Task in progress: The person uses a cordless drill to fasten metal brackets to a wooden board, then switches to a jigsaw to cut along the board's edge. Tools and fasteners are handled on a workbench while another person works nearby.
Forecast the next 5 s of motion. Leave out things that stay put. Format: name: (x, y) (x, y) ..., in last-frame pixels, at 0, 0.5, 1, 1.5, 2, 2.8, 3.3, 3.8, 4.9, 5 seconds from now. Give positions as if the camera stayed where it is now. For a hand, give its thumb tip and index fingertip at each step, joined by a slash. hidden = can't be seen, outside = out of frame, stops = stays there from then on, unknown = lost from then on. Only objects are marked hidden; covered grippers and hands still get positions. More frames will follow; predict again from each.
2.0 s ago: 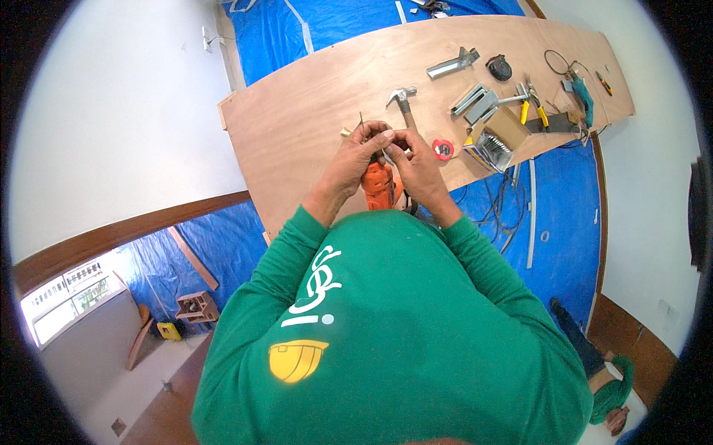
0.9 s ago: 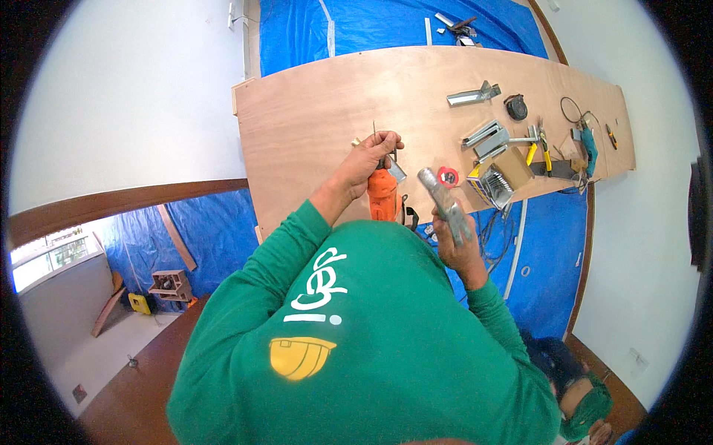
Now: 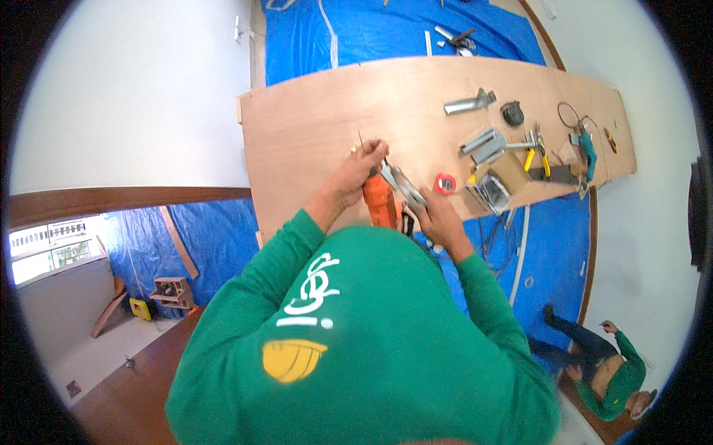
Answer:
orange power drill: (379, 197) (380, 197) (380, 197) (381, 196) (383, 198) (390, 195) (397, 189) (386, 185) (392, 197) (394, 197)
claw hammer with wooden handle: (410, 195) (427, 217) (415, 189) (424, 189) (419, 152) (424, 156) stops
small black chuck key: (385, 160) (386, 160) (382, 159) (383, 160) (383, 161) (394, 154) (401, 150) (388, 147) (399, 160) (399, 162)
thin drill bit: (361, 139) (362, 139) (357, 141) (356, 143) (355, 147) (375, 134) (386, 132) (367, 133) (377, 141) (380, 141)
left hand: (387, 143)/(390, 148) (388, 145)/(389, 149) (383, 141)/(386, 149) (377, 142)/(388, 156) (370, 144)/(390, 156) (378, 132)/(407, 152) (388, 146)/(401, 156) (373, 144)/(387, 157) (378, 165)/(395, 163) (383, 166)/(398, 164)
right hand: (414, 209)/(419, 206) (417, 207)/(423, 201) (417, 201)/(425, 197) (417, 202)/(422, 199) (418, 167)/(427, 167) (403, 156)/(403, 145) (404, 153)/(413, 146) (392, 162)/(401, 160) (404, 152)/(401, 177) (402, 153)/(400, 179)

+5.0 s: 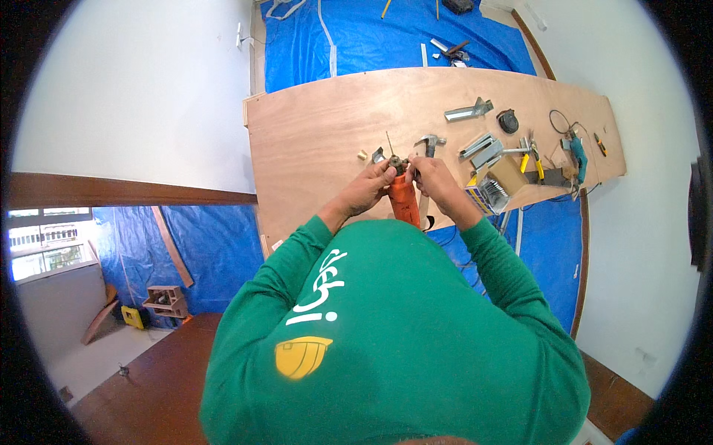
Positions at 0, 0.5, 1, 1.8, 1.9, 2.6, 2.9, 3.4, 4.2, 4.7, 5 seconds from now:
orange power drill: (403, 197) (420, 209) (430, 223) (430, 230) (429, 232) (397, 312) (383, 323) (385, 341) (366, 307) (342, 294) (337, 288)
small black chuck key: (409, 164) (430, 175) (444, 193) hidden hidden hidden hidden hidden (398, 345) (369, 317) (359, 313)
thin drill bit: (390, 144) (417, 156) (435, 173) (426, 173) (427, 172) (453, 281) (445, 304) (440, 336) (414, 318) (389, 307) hidden
left hand: (393, 168)/(406, 167) (424, 186)/(421, 180) (438, 203)/(434, 194) (437, 201)/(442, 196) (436, 196)/(441, 194) (442, 293)/(430, 296) (428, 309)/(415, 320) (433, 335)/(414, 346) (409, 316)/(386, 320) (378, 310)/(366, 305) (367, 305)/(355, 304)
right hand: (412, 155)/(410, 179) (435, 167)/(432, 191) (450, 188)/(446, 210) (445, 187)/(445, 194) (445, 183)/(444, 192) (461, 289)/(445, 291) (439, 315)/(428, 320) (418, 351)/(419, 351) (395, 342)/(398, 347) (362, 304)/(363, 307) (362, 306)/(348, 305)

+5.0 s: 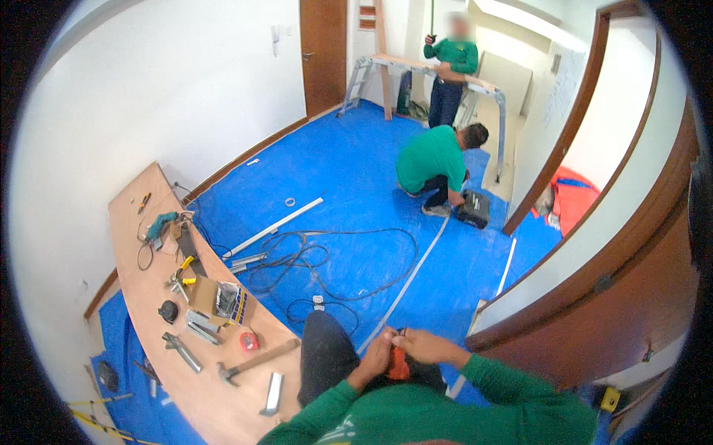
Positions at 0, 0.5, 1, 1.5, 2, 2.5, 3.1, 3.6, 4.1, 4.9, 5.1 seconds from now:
orange power drill: (398, 364) (396, 350) stops
left hand: (388, 333)/(399, 338) (380, 311)/(398, 322) (381, 310)/(397, 316) (386, 315)/(395, 326) (387, 315)/(396, 318) (383, 314)/(394, 314) (396, 326)/(404, 321) (399, 331)/(405, 320) (400, 334)/(404, 320) (395, 320)/(407, 318) (396, 318)/(406, 321)
right hand: (392, 338)/(403, 344) (382, 325)/(391, 325) (383, 325)/(392, 322) (394, 317)/(393, 332) (394, 328)/(391, 318) (391, 330)/(391, 322) (402, 319)/(401, 331) (406, 327)/(403, 338) (407, 324)/(403, 334) (399, 326)/(401, 335) (397, 329)/(402, 326)

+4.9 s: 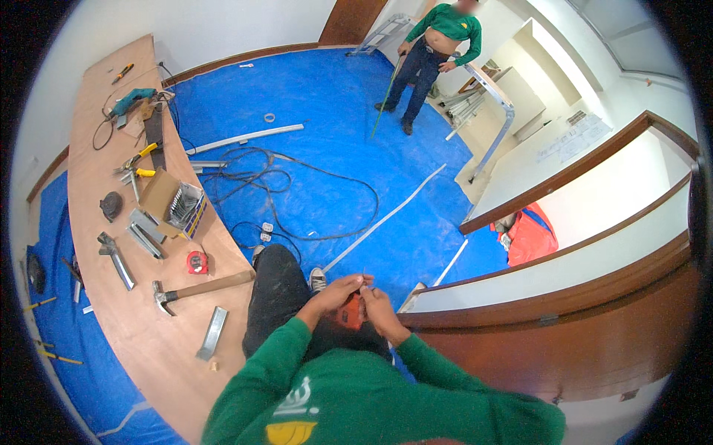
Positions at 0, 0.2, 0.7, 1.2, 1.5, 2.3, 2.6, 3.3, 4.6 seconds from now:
small black chuck key: (364, 285) (363, 284) (360, 280) (362, 281) (363, 283) (362, 290) (360, 286) (355, 280) (354, 268)
thin drill bit: (359, 268) (358, 267) (356, 265) (357, 264) (355, 265) (359, 272) hidden hidden (349, 254)
left hand: (361, 279)/(371, 280) (361, 277)/(368, 283) (357, 278)/(364, 275) (357, 278)/(363, 278) (356, 279)/(362, 279) (360, 284)/(366, 284) (357, 280)/(367, 282) (352, 274)/(360, 273) (354, 275)/(351, 271)
right hand: (362, 286)/(359, 297) (358, 289)/(363, 287) (367, 285)/(365, 280) (367, 286)/(367, 279) (370, 281)/(366, 287) (366, 285)/(363, 291) (364, 283)/(360, 290) (353, 285)/(359, 285) (366, 275)/(358, 266)

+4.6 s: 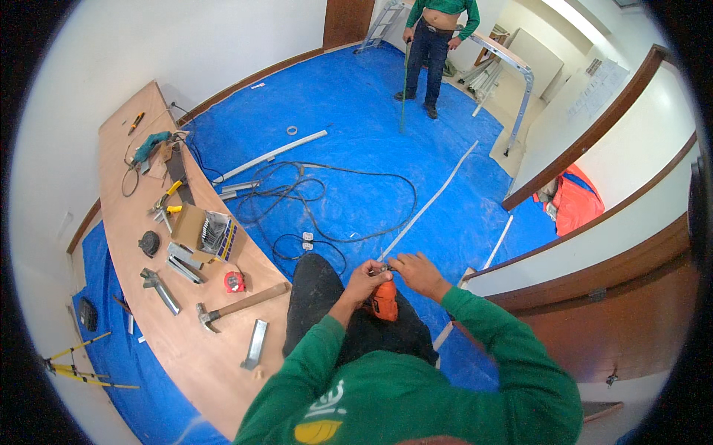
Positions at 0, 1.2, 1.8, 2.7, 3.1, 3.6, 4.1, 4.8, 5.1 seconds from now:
orange power drill: (384, 299) (361, 321) (361, 321) (361, 327) (337, 333) (324, 334) (321, 337) (322, 330) (318, 332)
small black chuck key: (388, 266) (392, 282) hidden hidden hidden hidden hidden hidden hidden
thin drill bit: (382, 253) (350, 266) (350, 269) (355, 252) (315, 280) (280, 305) (245, 309) hidden hidden
left hand: (389, 272)/(386, 269) (344, 284)/(366, 287) (344, 289)/(368, 295) (357, 306)/(365, 301) (325, 312)/(324, 309) (268, 318)/(268, 310) (241, 309)/(248, 308) (193, 321)/(192, 324) (205, 321)/(202, 319)
right hand: (400, 271)/(392, 263) (396, 269)/(387, 275) (356, 263)/(344, 269) (360, 256)/(360, 261) (346, 270)/(344, 275) (294, 307)/(298, 310) (292, 316)/(297, 308) (315, 348)/(320, 308) (316, 328)/(320, 302)

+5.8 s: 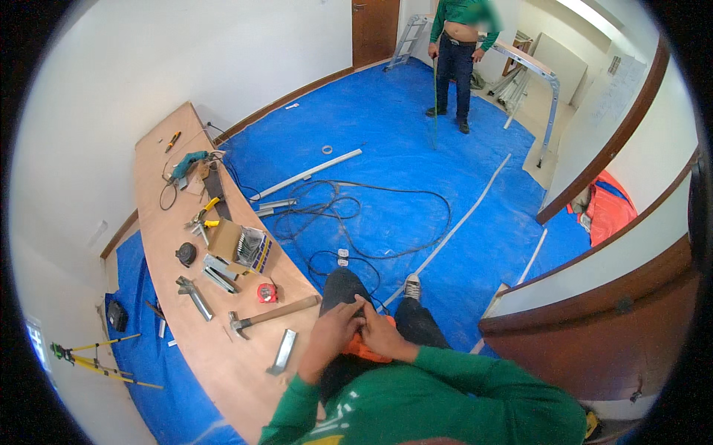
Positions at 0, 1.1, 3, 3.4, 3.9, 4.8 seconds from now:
orange power drill: (359, 346) (346, 338) (345, 343) (343, 336) (348, 343) (304, 353)
small black chuck key: hidden hidden (338, 330) (340, 323) (383, 302) (397, 318)
left hand: (358, 321)/(359, 305) (244, 378)/(249, 381) (335, 336)/(333, 335) (321, 324)/(317, 321) (318, 322)/(324, 318) (273, 327)/(280, 321)
right hand: (362, 323)/(360, 295) (354, 356)/(351, 319) (346, 337)/(343, 326) (343, 325)/(344, 322) (390, 303)/(385, 297) (399, 318)/(397, 316)

